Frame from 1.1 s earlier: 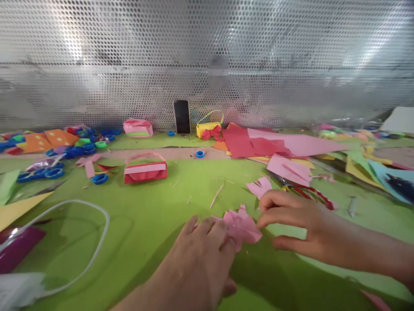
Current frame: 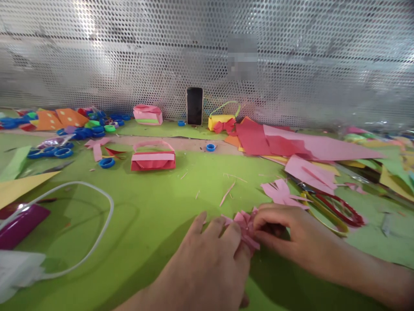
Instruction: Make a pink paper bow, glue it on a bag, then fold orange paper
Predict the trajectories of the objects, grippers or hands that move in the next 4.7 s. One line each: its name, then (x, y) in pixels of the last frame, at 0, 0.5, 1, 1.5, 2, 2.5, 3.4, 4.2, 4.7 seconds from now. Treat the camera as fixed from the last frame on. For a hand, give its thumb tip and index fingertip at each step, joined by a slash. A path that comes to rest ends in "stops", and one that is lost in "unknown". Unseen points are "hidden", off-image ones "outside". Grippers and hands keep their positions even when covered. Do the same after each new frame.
left hand: (252, 296)/(253, 241) (253, 299)/(252, 243) (253, 294)/(248, 247) (251, 293)/(247, 244) (254, 296)/(247, 248) (254, 297)/(248, 246) (240, 261)/(238, 255) (247, 293)/(237, 249) (242, 288)/(235, 250)
right hand: (248, 233)/(256, 247) (255, 232)/(259, 243) (258, 233)/(263, 244) (255, 234)/(259, 242) (257, 231)/(251, 241) (256, 232)/(248, 240) (260, 245)/(253, 259) (246, 237)/(255, 250) (254, 234)/(255, 246)

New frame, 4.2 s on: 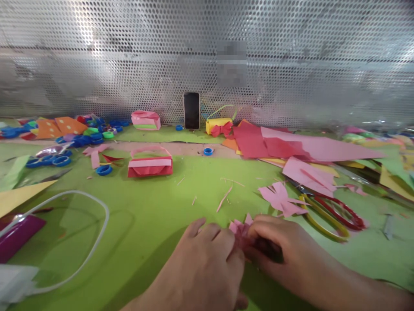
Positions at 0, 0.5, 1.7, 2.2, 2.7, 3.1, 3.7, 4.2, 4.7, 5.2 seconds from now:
pink paper bow: (241, 232) (240, 231) (243, 231) (248, 238) (241, 244) (248, 243) (239, 246) (247, 259) (239, 238) (234, 228)
left hand: (246, 303)/(235, 256) (240, 298)/(233, 257) (242, 294)/(236, 253) (240, 301)/(238, 258) (222, 238)/(235, 243) (231, 242)/(237, 235) (243, 236)/(242, 241) (241, 245)/(245, 257) (242, 228)/(237, 235) (257, 242)/(242, 234)
right hand: (244, 243)/(254, 257) (252, 240)/(253, 253) (256, 247)/(251, 265) (264, 219)/(259, 227) (261, 239)/(252, 235) (266, 226)/(258, 224) (252, 227)/(248, 233) (245, 227)/(239, 219) (269, 255)/(257, 257) (259, 254)/(250, 265)

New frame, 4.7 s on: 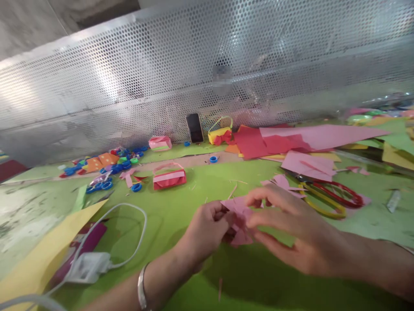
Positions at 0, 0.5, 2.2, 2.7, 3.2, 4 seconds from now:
pink paper bow: (239, 219) (234, 213) (248, 229) (246, 228) (246, 224) (250, 234)
left hand: (243, 213)/(240, 219) (250, 219)/(242, 217) (245, 245)/(239, 242) (247, 240)/(243, 245) (251, 231)/(243, 238) (247, 241)/(246, 250)
right hand: (260, 227)/(250, 228) (252, 227)/(249, 237) (247, 222)/(253, 227) (243, 221)/(251, 225) (244, 211)/(251, 220) (248, 212)/(250, 221)

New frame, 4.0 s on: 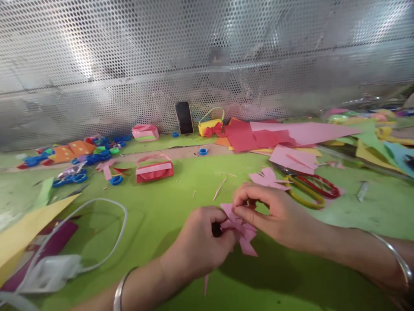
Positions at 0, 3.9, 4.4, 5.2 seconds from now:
blue hot glue gun: (410, 162) hidden (367, 170) (367, 170)
pink paper bow: (238, 228) (230, 211) (227, 213) (227, 214)
left hand: (234, 235)/(233, 245) (225, 224)/(227, 226) (223, 218)/(222, 225) (219, 219)/(225, 221)

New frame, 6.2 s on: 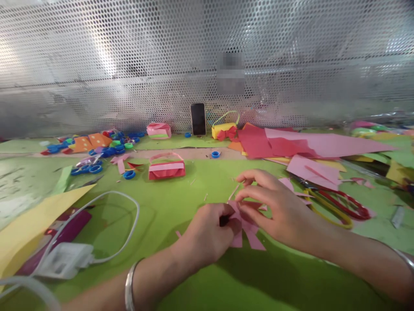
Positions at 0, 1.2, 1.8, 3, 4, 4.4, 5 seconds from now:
pink paper bow: (244, 225) (236, 221) (237, 215) stops
left hand: (236, 223)/(238, 232) (237, 220)/(240, 226) (237, 209)/(238, 221) (237, 211)/(234, 225) (245, 217)/(243, 218) (248, 218)/(245, 220) (247, 216)/(245, 222)
right hand: (246, 203)/(239, 208) (249, 217)/(235, 216) (247, 228)/(236, 226) (239, 214)/(238, 218) (240, 223)/(238, 219) (239, 225)/(233, 207) (244, 223)/(231, 202)

